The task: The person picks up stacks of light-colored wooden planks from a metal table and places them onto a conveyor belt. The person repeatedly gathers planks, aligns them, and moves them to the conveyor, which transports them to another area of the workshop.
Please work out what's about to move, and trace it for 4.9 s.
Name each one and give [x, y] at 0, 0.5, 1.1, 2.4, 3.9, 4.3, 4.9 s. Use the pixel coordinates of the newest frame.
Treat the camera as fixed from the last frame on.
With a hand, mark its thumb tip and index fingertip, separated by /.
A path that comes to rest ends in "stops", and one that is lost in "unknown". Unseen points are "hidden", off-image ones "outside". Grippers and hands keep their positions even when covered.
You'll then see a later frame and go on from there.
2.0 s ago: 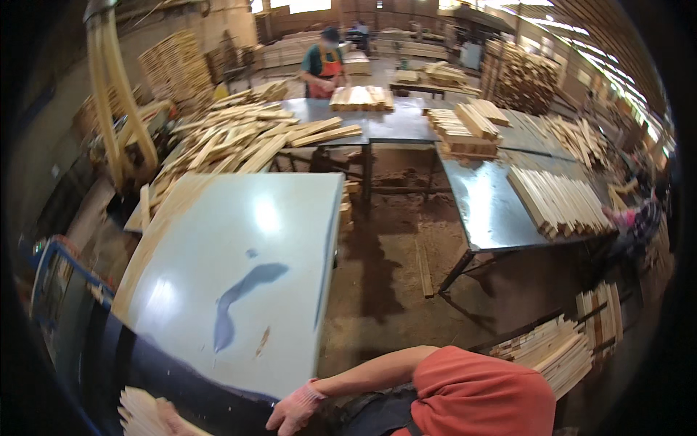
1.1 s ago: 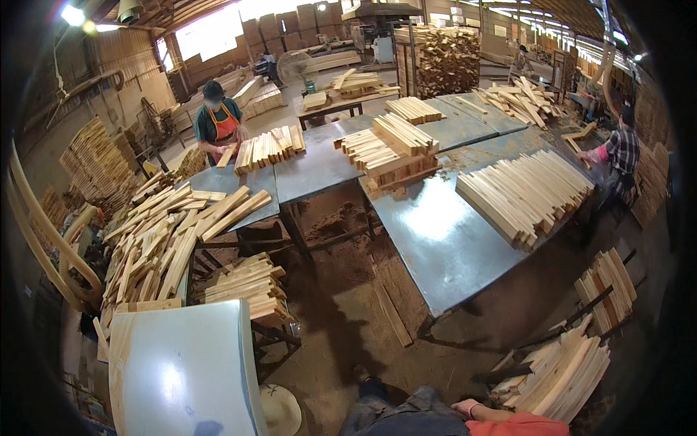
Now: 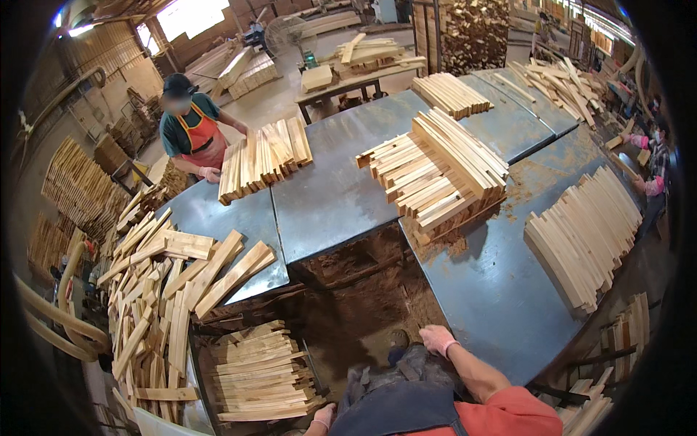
bundle of light wooden planks: [265, 159] [265, 159] [265, 159] [264, 162] [291, 190] stops
left hand: [339, 404]/[339, 409] [317, 316]/[320, 316] [287, 225]/[288, 227] [249, 194]/[240, 204] [274, 242]/[264, 243] [264, 218]/[259, 221] [265, 201]/[269, 205]
right hand: [420, 336]/[423, 339] [358, 268]/[362, 268] [319, 183]/[333, 178] [294, 160]/[305, 161] [341, 197]/[349, 197] [335, 180]/[342, 178] [334, 181]/[336, 184]

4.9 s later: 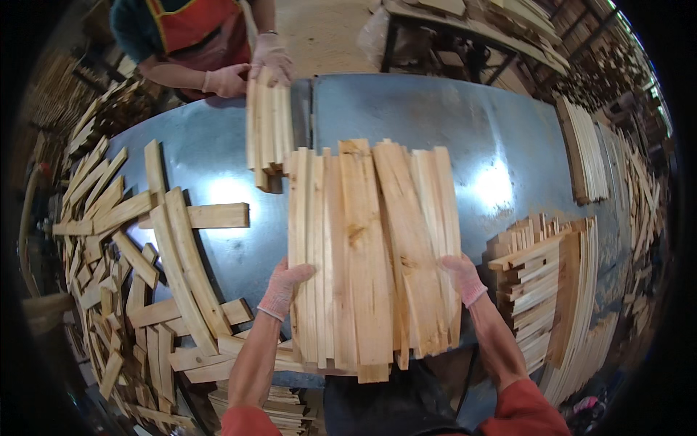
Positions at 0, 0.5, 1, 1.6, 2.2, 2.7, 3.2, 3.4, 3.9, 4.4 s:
bundle of light wooden planks: [374, 257] [379, 307] [317, 425] outside outside outside outside outside outside outside
left hand: [311, 266]/[311, 252] [311, 339]/[303, 307] outside outside outside outside outside outside unknown
right hand: [445, 260]/[439, 248] [481, 307]/[469, 281] [425, 402]/[405, 378] outside outside outside outside outside unknown

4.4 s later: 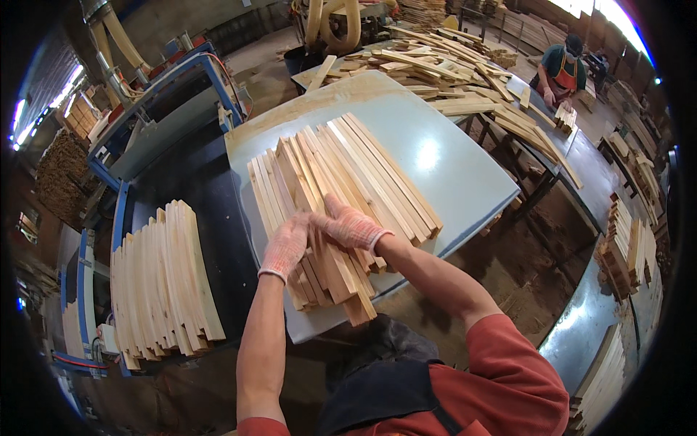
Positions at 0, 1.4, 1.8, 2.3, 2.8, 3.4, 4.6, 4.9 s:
bundle of light wooden planks: [340, 207] [339, 203] [337, 202] [352, 194] [364, 185] stops
row of light wooden slats: hidden [297, 230] [291, 227] [309, 221] [291, 228] [260, 243] [255, 250] [196, 155]
small bunch of wooden planks: [327, 223] [417, 168] [428, 173] stops
left hand: [307, 220]/[300, 215] [330, 305]/[316, 263] [303, 302]/[281, 262] [294, 293]/[264, 260] [282, 316]/[248, 287] [214, 352]/[216, 333] [113, 343]/[100, 344] [132, 343]/[135, 334]
right hand: [311, 219]/[328, 209] [402, 179]/[409, 143] [370, 295]/[369, 257] [344, 295]/[368, 255] [285, 233]/[302, 232] [251, 243]/[261, 245] [246, 240]/[261, 236] [238, 228]/[251, 218]

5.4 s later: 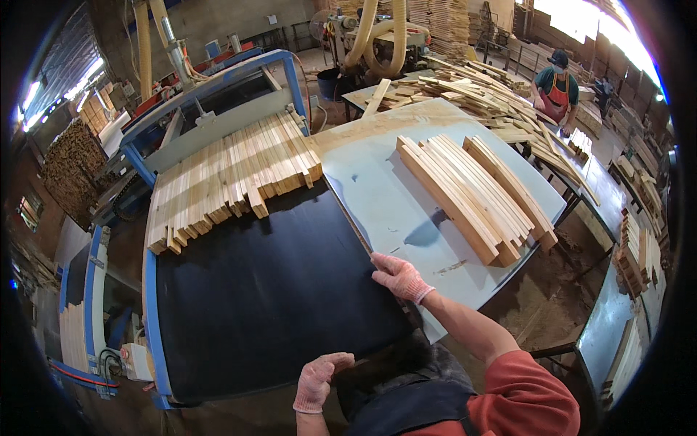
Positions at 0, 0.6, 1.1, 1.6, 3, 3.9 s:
small bunch of wooden planks: [512, 189] [512, 189] [512, 189] [509, 184] [437, 228] [426, 230]
left hand: [333, 362]/[348, 356] [416, 303]/[419, 296] [452, 255]/[451, 251] [456, 261]/[453, 256] [444, 205]/[438, 207] [436, 197]/[420, 216]
right hand: [375, 274]/[374, 256] [451, 291]/[436, 271] [558, 217]/[559, 208] [531, 214]/[539, 197] [471, 222]/[454, 236] [484, 183]/[483, 192]

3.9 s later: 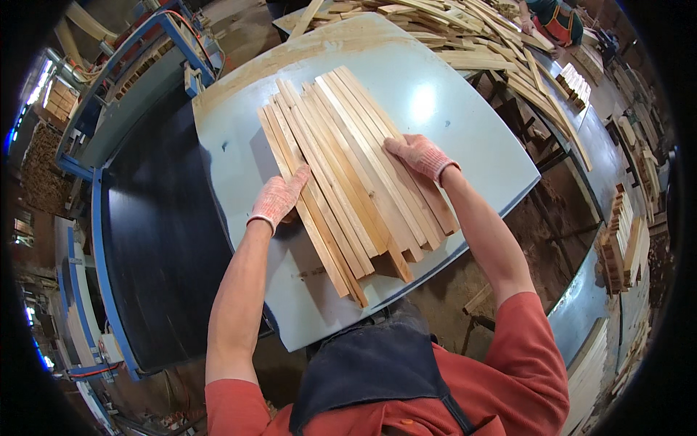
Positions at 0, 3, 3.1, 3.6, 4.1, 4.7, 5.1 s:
left hand: [308, 168]/[297, 188] [410, 325]/[406, 326] [427, 320]/[423, 322] [550, 294]/[548, 292] [549, 329]/[546, 328] [571, 334]/[569, 324] [578, 317]/[576, 305]
right hand: [388, 141]/[396, 149] [477, 393]/[475, 399] [479, 393]/[475, 398] [484, 389]/[485, 387] [554, 411]/[549, 414] [553, 412]/[549, 412] [567, 393]/[566, 394]

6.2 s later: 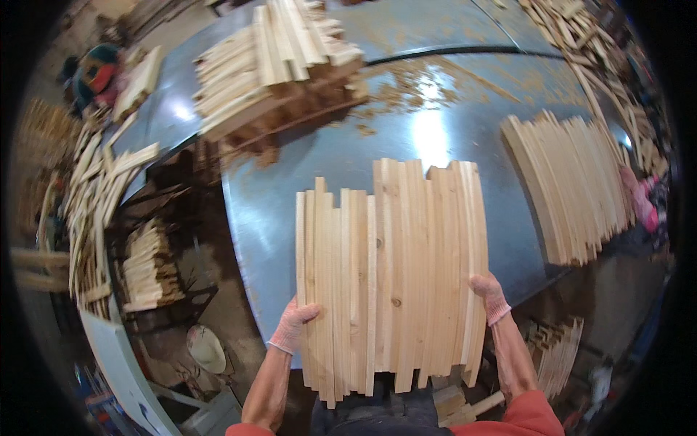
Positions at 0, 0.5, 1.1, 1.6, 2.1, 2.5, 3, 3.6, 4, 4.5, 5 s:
wide bundle of pale wooden slats: [390, 278] [213, 349] [165, 422] [166, 423] outside outside outside outside outside stops
left hand: [319, 308]/[323, 290] [191, 389]/[188, 362] outside outside outside outside outside outside outside outside outside
right hand: [473, 279]/[459, 265] [299, 328]/[297, 296] [141, 391]/[143, 383] [135, 395]/[140, 395] [149, 423]/[151, 424] outside outside outside outside outside outside

